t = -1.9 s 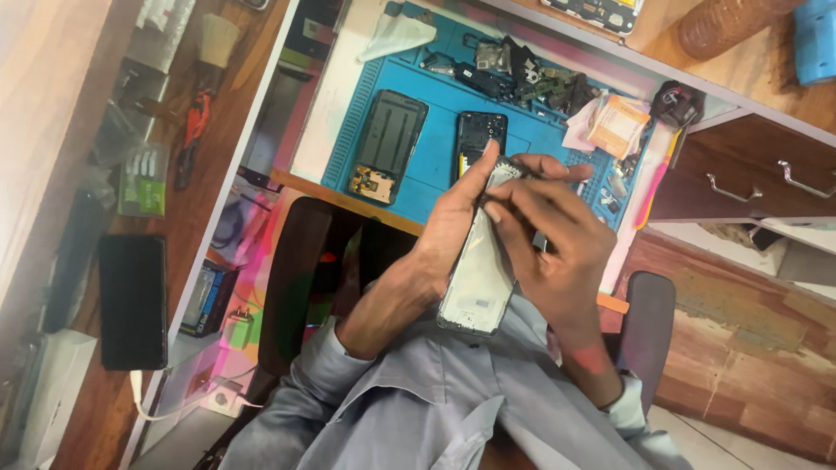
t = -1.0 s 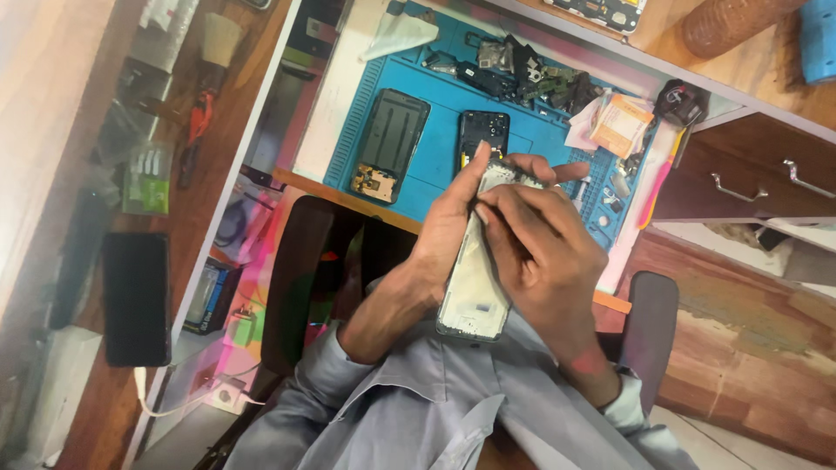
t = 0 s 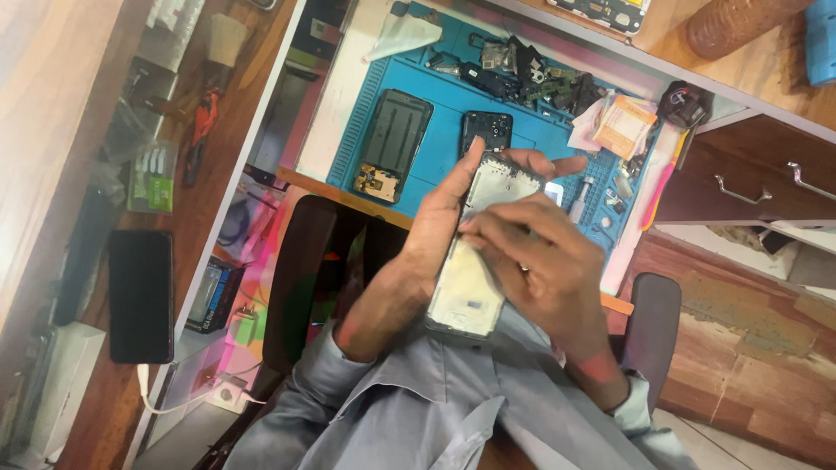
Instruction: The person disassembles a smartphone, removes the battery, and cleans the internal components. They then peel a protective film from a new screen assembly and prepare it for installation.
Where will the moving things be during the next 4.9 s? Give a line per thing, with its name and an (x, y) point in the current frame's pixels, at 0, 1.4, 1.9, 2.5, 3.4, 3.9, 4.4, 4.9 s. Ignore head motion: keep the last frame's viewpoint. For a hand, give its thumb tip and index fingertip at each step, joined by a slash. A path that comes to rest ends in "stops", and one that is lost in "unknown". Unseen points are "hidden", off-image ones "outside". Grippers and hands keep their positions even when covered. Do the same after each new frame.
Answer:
phone frame with silver inner plate: (483, 248) (477, 250) (478, 226) (479, 199) (515, 175) (514, 177) (514, 177) (507, 183)
small dark cleaning wad: (461, 234) (457, 228) (452, 233) (456, 259) (499, 168) (492, 172) (494, 169) (475, 195)
left hand: (476, 137)/(537, 180) (463, 138)/(509, 182) (455, 124)/(486, 160) (440, 102)/(474, 131) (468, 140)/(518, 149) (467, 138)/(527, 140) (468, 141)/(520, 155) (465, 134)/(549, 138)
right hand: (472, 230)/(480, 212) (466, 230)/(471, 212) (461, 239)/(465, 220) (464, 263)/(468, 244) (507, 178)/(520, 158) (499, 180)/(512, 163) (502, 178)/(513, 159) (478, 200)/(486, 178)

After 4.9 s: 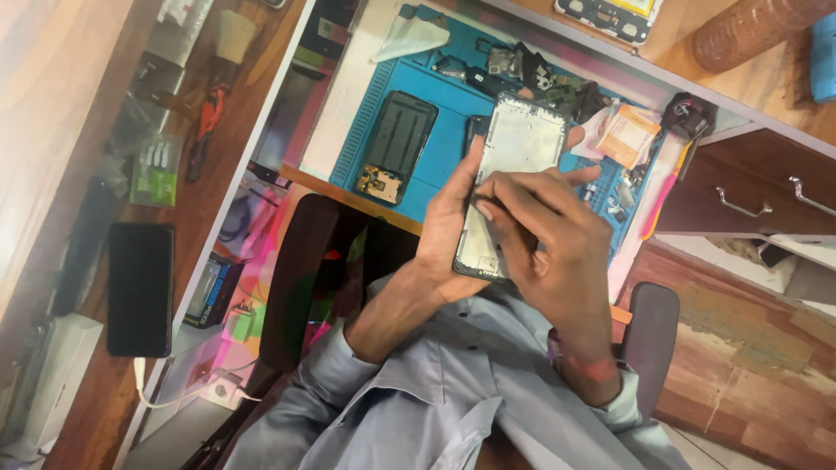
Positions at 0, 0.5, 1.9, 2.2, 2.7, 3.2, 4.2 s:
small dark cleaning wad: (479, 198) (485, 187) (488, 200) (495, 179) (499, 189) (481, 203) (469, 253)
right hand: (482, 204)/(490, 182) (490, 193)/(500, 173) (492, 211)/(498, 194) (501, 186)/(510, 166) (505, 197)/(514, 178) (484, 212)/(491, 193) (478, 255)/(476, 234)

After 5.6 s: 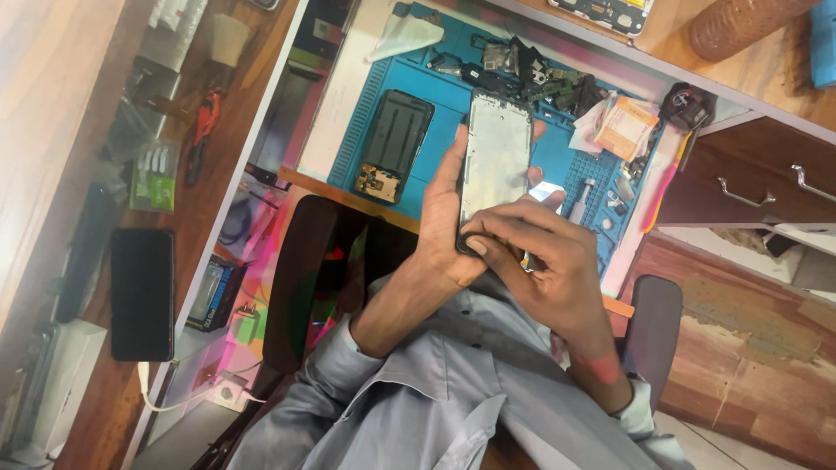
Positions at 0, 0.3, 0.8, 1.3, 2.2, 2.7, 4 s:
phone frame with silver inner plate: (495, 176) (497, 177) (502, 180) (495, 179) (500, 185) (505, 194) (575, 190)
small dark cleaning wad: (466, 239) (467, 239) (472, 243) (461, 253) (466, 260) (600, 200) (757, 180)
left hand: (458, 130)/(517, 116) (460, 131)/(520, 116) (462, 133)/(526, 126) (456, 132)/(528, 123) (464, 137)/(542, 144) (484, 134)/(545, 147) (584, 248)/(542, 142)
right hand: (474, 240)/(473, 224) (474, 243)/(473, 223) (478, 248)/(475, 232) (476, 255)/(469, 236) (486, 260)/(471, 244) (651, 195)/(636, 191) (745, 182)/(757, 147)

